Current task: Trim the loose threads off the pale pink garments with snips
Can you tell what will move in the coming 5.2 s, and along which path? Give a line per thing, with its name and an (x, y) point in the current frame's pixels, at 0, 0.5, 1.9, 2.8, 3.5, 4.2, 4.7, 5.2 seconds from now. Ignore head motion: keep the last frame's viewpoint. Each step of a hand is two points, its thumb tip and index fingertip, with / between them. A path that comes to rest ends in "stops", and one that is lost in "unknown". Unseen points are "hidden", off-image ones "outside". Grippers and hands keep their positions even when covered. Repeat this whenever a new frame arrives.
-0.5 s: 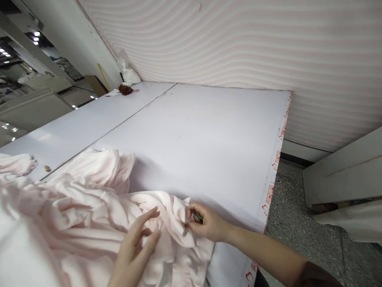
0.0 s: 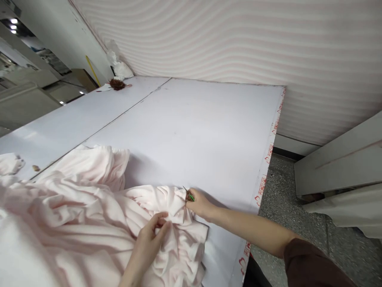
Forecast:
green-handled thread snips: (189, 195) (196, 188) (193, 209) (190, 209) (198, 187) (192, 206) (192, 209) (192, 210)
left hand: (169, 222)/(166, 215) (185, 267)/(188, 275) (176, 220)/(177, 222) (173, 206)/(172, 197) (191, 196)/(185, 201) (171, 217)/(176, 217) (171, 219)/(175, 223) (173, 219)/(176, 225)
right hand: (186, 204)/(186, 199) (192, 196)/(191, 191) (192, 214)/(186, 207) (187, 212)/(186, 209) (196, 191)/(194, 191) (188, 213)/(185, 207) (188, 211)/(184, 210) (188, 213)/(184, 211)

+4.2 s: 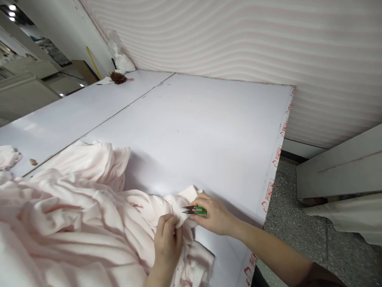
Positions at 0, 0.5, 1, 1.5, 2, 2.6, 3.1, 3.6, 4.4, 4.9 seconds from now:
green-handled thread snips: (196, 210) (196, 214) (196, 215) (193, 215) (194, 204) (192, 213) (192, 215) (197, 211) (198, 192) (194, 201)
left hand: (174, 222)/(179, 223) (174, 224)/(178, 229) (175, 224)/(179, 231) (176, 224)/(176, 231) (173, 224)/(175, 227) (176, 211)/(172, 209) (176, 211)/(173, 208) (178, 226)/(177, 232) (186, 206)/(186, 210) (183, 214)/(182, 222)
right hand: (192, 218)/(189, 211) (192, 216)/(188, 214) (192, 218)/(187, 216) (191, 217)/(185, 216) (186, 212)/(188, 211) (191, 216)/(188, 215) (191, 218)/(188, 215) (197, 217)/(193, 214) (197, 198)/(194, 197) (195, 208)/(193, 202)

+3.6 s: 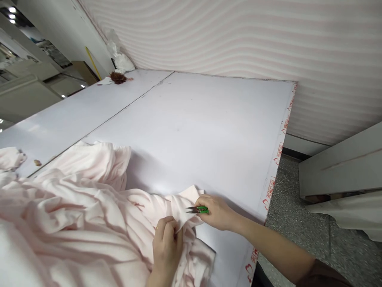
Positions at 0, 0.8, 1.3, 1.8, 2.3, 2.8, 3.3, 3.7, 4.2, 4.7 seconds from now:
green-handled thread snips: (198, 210) (199, 190) (195, 199) (199, 218) (197, 218) (194, 210) (190, 216) (199, 208) (196, 196) (193, 212)
tied bundle of pale pink garments: (106, 220) (106, 217) (105, 219) (106, 220) (106, 220) (105, 222) (103, 224) (104, 221) (102, 226) (100, 228)
left hand: (179, 224)/(178, 230) (187, 204)/(187, 209) (184, 212)/(183, 220) (182, 229)/(182, 237) (182, 231)/(180, 242) (176, 223)/(174, 225) (172, 216)/(171, 214) (163, 227)/(165, 227) (192, 220)/(184, 209) (182, 221)/(183, 217)
right hand: (198, 215)/(194, 213) (198, 196)/(194, 195) (196, 207)/(193, 200) (194, 225)/(190, 218) (193, 222)/(187, 220) (197, 215)/(192, 214) (188, 220)/(184, 217) (206, 209)/(198, 207) (192, 200)/(192, 202) (190, 216)/(186, 216)

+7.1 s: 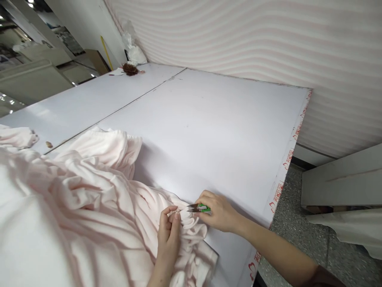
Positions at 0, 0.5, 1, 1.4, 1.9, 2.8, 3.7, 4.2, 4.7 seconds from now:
green-handled thread snips: (199, 208) (200, 211) (199, 207) (206, 217) (205, 204) (203, 220) (180, 210) (185, 199) outside
tied bundle of pale pink garments: (115, 213) (114, 213) (113, 214) (115, 216) (114, 217) (116, 216) (81, 260) (85, 253) (54, 252)
left hand: (177, 213)/(176, 209) (179, 213)/(177, 208) (189, 220)/(184, 219) (182, 230)/(188, 236) (178, 233)/(185, 241) (179, 233)/(186, 242) outside unknown
right hand: (197, 213)/(194, 208) (196, 216)/(192, 212) (195, 216)/(197, 214) (202, 224)/(194, 216) (195, 209)/(198, 212) (198, 225)/(196, 222) (171, 213)/(180, 214) (175, 200)/(182, 202) outside

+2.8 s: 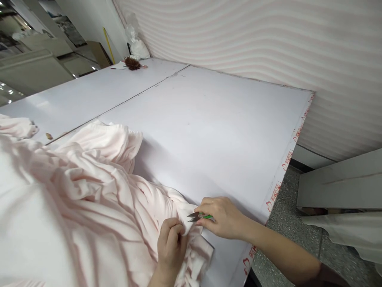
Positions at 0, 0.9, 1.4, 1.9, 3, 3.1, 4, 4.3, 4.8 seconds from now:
green-handled thread snips: (201, 216) (179, 205) (184, 195) outside (145, 158) (160, 169) (175, 221) (178, 248) (163, 265)
tied bundle of pale pink garments: (115, 209) (81, 249) (84, 244) (54, 241) (118, 233) (123, 226) (106, 258) (102, 256) (101, 260)
left hand: (177, 228)/(183, 236) outside/(107, 276) unknown
right hand: (196, 220)/(194, 217) (170, 208)/(179, 210) (174, 196)/(181, 198) outside (148, 161)/(149, 164) (161, 171)/(157, 172) (178, 224)/(164, 221) (166, 265)/(160, 261) outside/(146, 271)

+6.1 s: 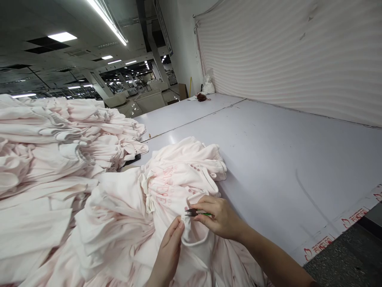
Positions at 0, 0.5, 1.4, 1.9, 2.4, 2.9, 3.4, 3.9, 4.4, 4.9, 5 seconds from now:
green-handled thread snips: (198, 213) (195, 215) (200, 214) (204, 214) (212, 207) (214, 200) (211, 213) (208, 218) (209, 217) (200, 214) (200, 216)
tied bundle of pale pink garments: (162, 211) (163, 211) (163, 208) (163, 208) (163, 205) (166, 202) (165, 204) (165, 204) (164, 204) (162, 208) (162, 208)
left hand: (180, 222)/(184, 216) (190, 220)/(193, 227) (192, 218)/(190, 228) (193, 217)/(194, 216) (192, 209)/(192, 194) (184, 225)/(190, 228) (189, 215)/(193, 214) (192, 218)/(194, 223) (190, 220)/(191, 221) (189, 210)/(189, 208) (190, 211)/(189, 208)
right hand: (194, 214)/(188, 209) (193, 217)/(189, 210) (201, 217)/(197, 209) (205, 216)/(200, 209) (204, 207)/(202, 207) (208, 205)/(207, 201) (206, 216)/(204, 211) (204, 220)/(205, 222) (207, 216)/(204, 213) (200, 219)/(198, 211) (200, 219)/(198, 213)

